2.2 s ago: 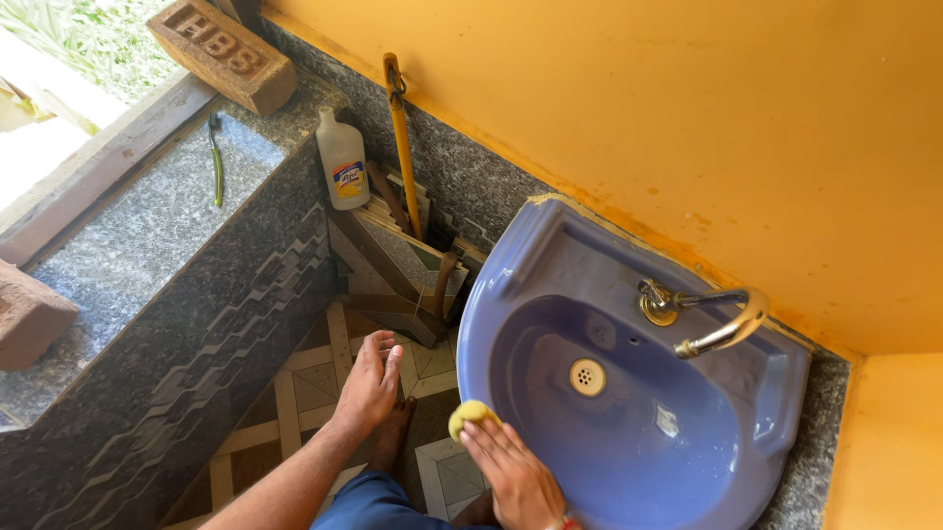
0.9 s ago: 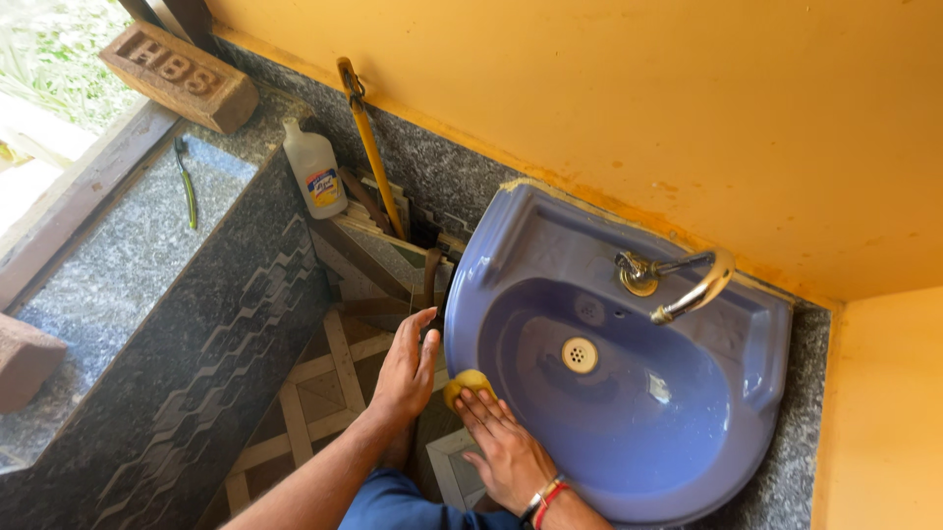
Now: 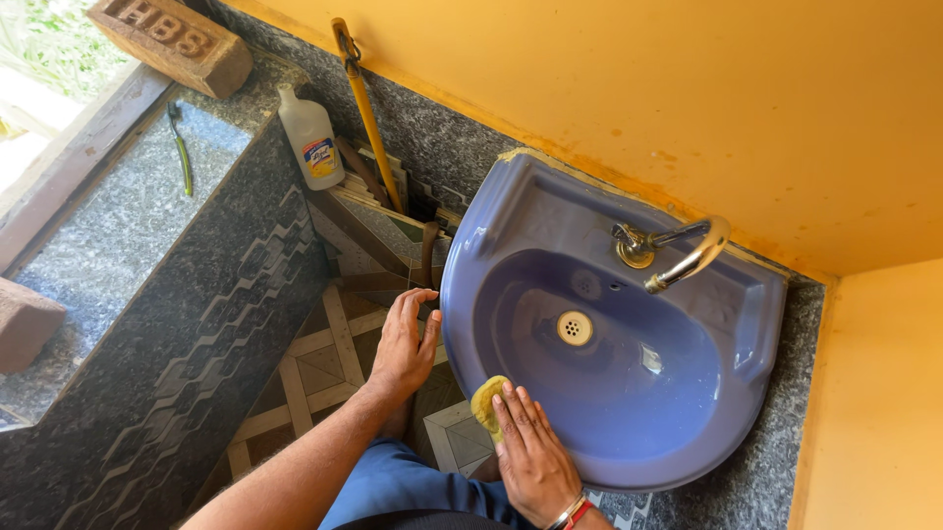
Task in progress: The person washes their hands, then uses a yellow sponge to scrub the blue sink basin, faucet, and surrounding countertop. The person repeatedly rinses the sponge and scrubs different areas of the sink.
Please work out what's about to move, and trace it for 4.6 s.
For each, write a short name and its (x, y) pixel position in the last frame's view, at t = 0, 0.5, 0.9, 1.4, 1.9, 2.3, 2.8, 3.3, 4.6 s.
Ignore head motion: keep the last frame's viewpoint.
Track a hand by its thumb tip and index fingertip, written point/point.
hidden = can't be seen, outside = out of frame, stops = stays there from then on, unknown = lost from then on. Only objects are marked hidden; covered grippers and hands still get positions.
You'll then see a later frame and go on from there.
yellow sponge: (494, 408) (454, 359) (443, 268) (520, 431) (444, 270) (478, 384) (569, 421) (606, 420) (672, 376)
left hand: (438, 312)/(432, 293) (380, 315)/(372, 297) (369, 309)/(361, 292) (439, 304)/(439, 291) (395, 296)/(390, 283) (434, 301)/(430, 285) (508, 296)/(508, 277) stops
right hand: (500, 443)/(502, 394) (432, 401)/(449, 343) (413, 302)/(441, 246) (515, 465)/(519, 416) (417, 307)/(439, 250) (460, 436)/(471, 371) (541, 421)/(570, 403) (575, 425)/(596, 405) (630, 395)/(663, 362)

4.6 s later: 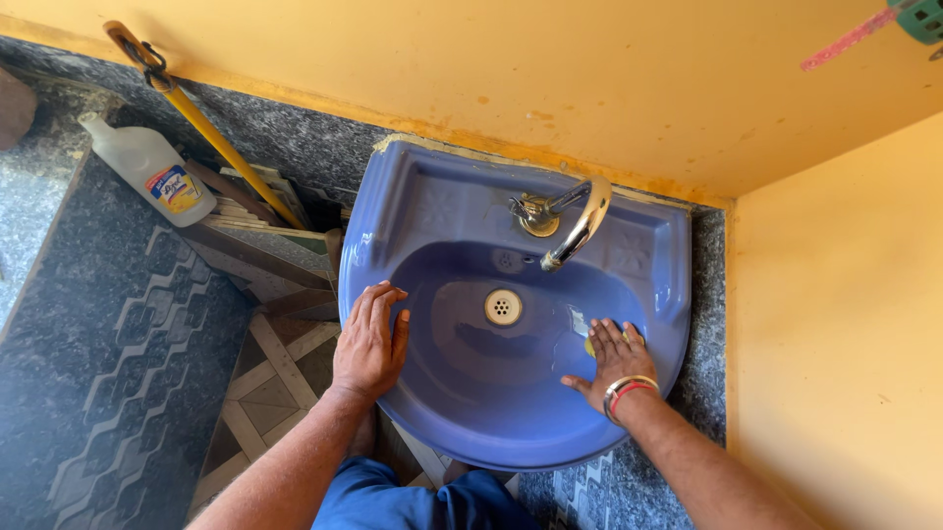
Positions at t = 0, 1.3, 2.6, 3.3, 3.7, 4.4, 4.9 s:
yellow sponge: (601, 343) (614, 341) (568, 427) (676, 320) (674, 236) (636, 279) (583, 248)
left hand: (405, 310)/(397, 292) (408, 312)/(400, 294) (408, 315)/(399, 296) (394, 320)/(385, 304) (381, 314)/(369, 308) (391, 316)/(385, 303) (405, 316)/(398, 299)
right hand: (564, 375)/(590, 329) (559, 384)/(601, 342) (532, 460)/(556, 424) (655, 324)/(689, 307) (650, 245)/(683, 228) (620, 309)/(630, 271) (580, 280)/(571, 244)

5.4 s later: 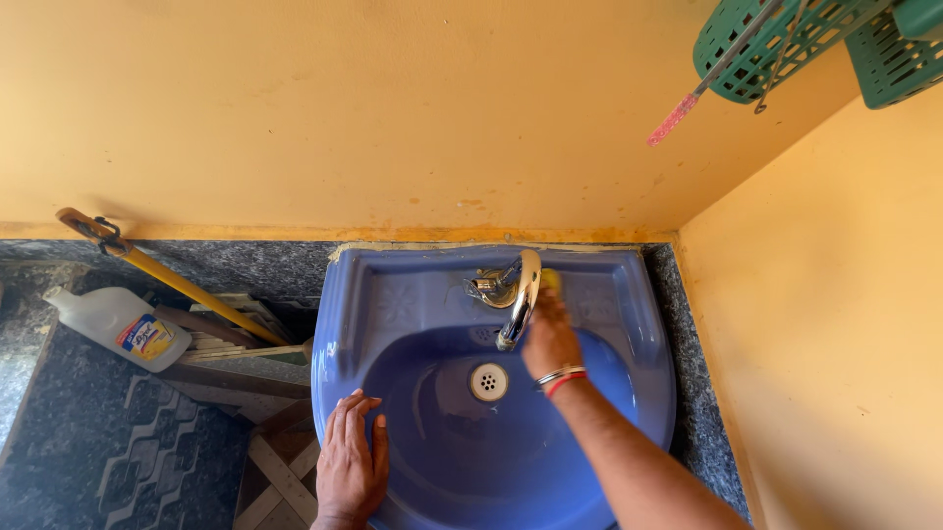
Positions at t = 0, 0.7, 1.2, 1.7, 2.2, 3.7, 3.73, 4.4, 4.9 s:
yellow sponge: (548, 286) (589, 289) (547, 290) (616, 339) (613, 384) (566, 498) (552, 505) (490, 509) (388, 424)
left hand: (379, 416)/(373, 402) (378, 421)/(372, 410) (381, 425)/(374, 413) (378, 421)/(370, 409) (380, 423)/(371, 407) (380, 420)/(377, 405) (379, 421)/(377, 405) (363, 425)/(366, 408) (361, 432)/(364, 404)
right hand: (540, 324)/(543, 286) (577, 313)/(583, 283) (563, 331)/(544, 292) (627, 379)/(614, 340) (608, 416)/(604, 385) (549, 518)/(545, 503) (533, 525)/(528, 507) outside/(500, 513) (388, 467)/(366, 425)

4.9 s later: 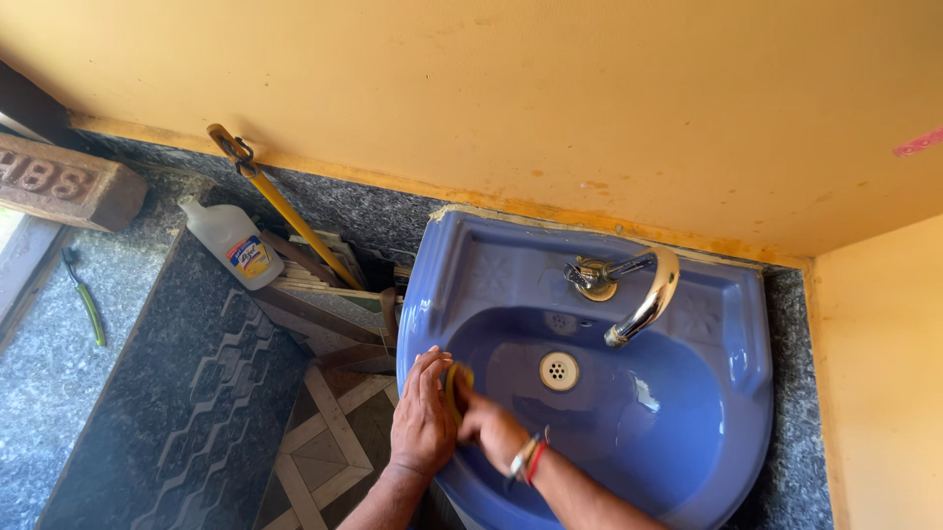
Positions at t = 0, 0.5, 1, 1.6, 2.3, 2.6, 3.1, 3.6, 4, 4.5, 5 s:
yellow sponge: (458, 384) (487, 469) (525, 336) (451, 329) (375, 332) (415, 470) (390, 404) (467, 485) (612, 523) (548, 517) (686, 385)
left hand: (438, 385)/(445, 359) (433, 389)/(445, 364) (409, 392)/(427, 367) (351, 392)/(351, 372) (318, 415)/(319, 400) (322, 408)/(323, 394) (355, 399)/(348, 383) (411, 376)/(385, 356) (418, 373)/(392, 352) (429, 368)/(404, 345) (424, 352)/(394, 338)
right hand: (455, 424)/(435, 380) (506, 505)/(470, 453) (535, 361)/(533, 324) (452, 370)/(447, 319) (388, 365)/(369, 335) (432, 511)/(396, 485) (423, 449)/(384, 418) outside/(457, 498) outside/(600, 527) outside/(541, 519) (695, 423)/(675, 388)

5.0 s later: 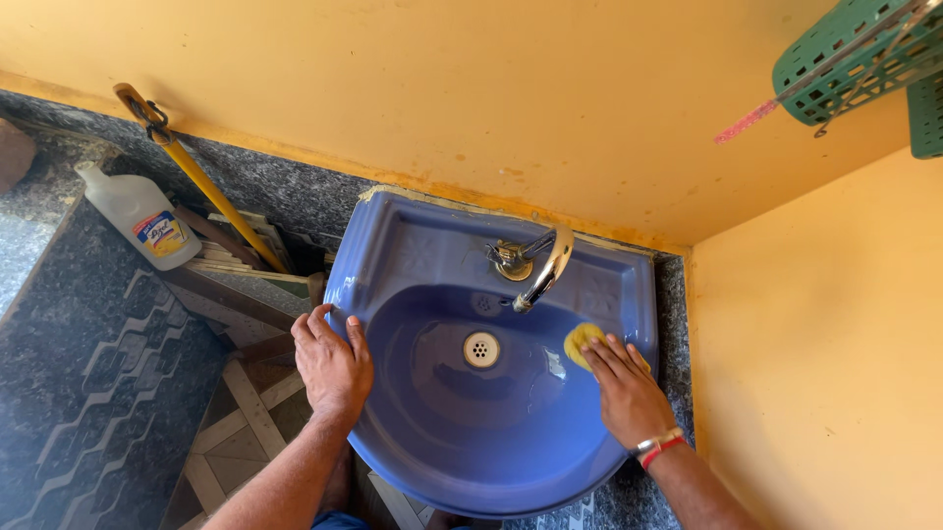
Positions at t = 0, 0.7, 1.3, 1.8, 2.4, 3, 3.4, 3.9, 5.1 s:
yellow sponge: (594, 349) (540, 368) (563, 367) (521, 376) (489, 433) (394, 333) (385, 389) (436, 437) (396, 348)
right hand: (600, 382)/(585, 352) (575, 385)/(532, 370) (561, 393)/(559, 368) (521, 399)/(517, 363) (490, 444)/(482, 426) (394, 328)/(396, 313) (393, 400)/(383, 382) (436, 440)/(425, 429) (393, 364)/(403, 334)

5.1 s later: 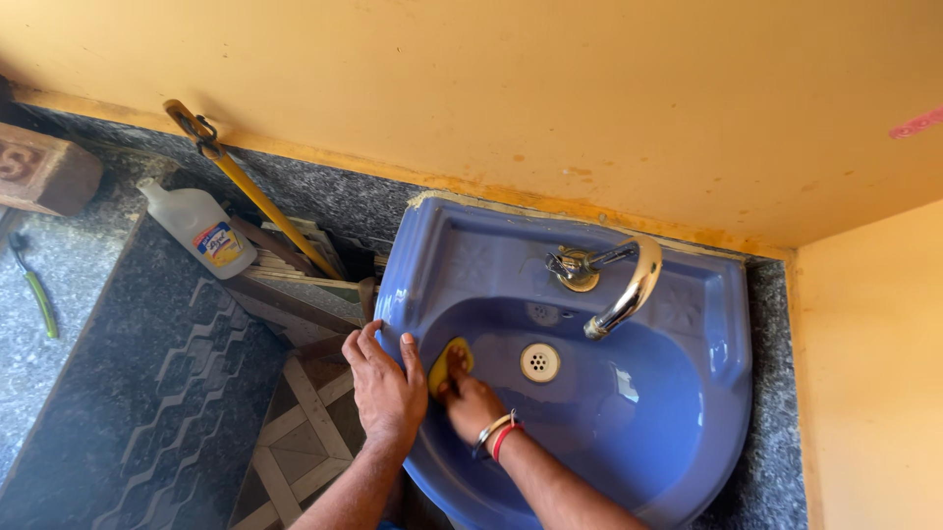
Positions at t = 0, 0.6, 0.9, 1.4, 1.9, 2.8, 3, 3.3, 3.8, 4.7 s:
yellow sponge: (449, 367) (564, 439) (475, 382) (593, 370) (657, 383) (526, 492) (487, 484) (656, 464) (592, 503) (441, 334)
right hand: (447, 385)/(456, 351) (570, 469)/(571, 465) (490, 417)/(467, 367) (592, 388)/(595, 353) (661, 416)/(659, 383) (526, 493)/(525, 478) (486, 482)/(486, 468) (675, 497)/(673, 496) (591, 508)/(582, 474) (443, 334)/(437, 337)

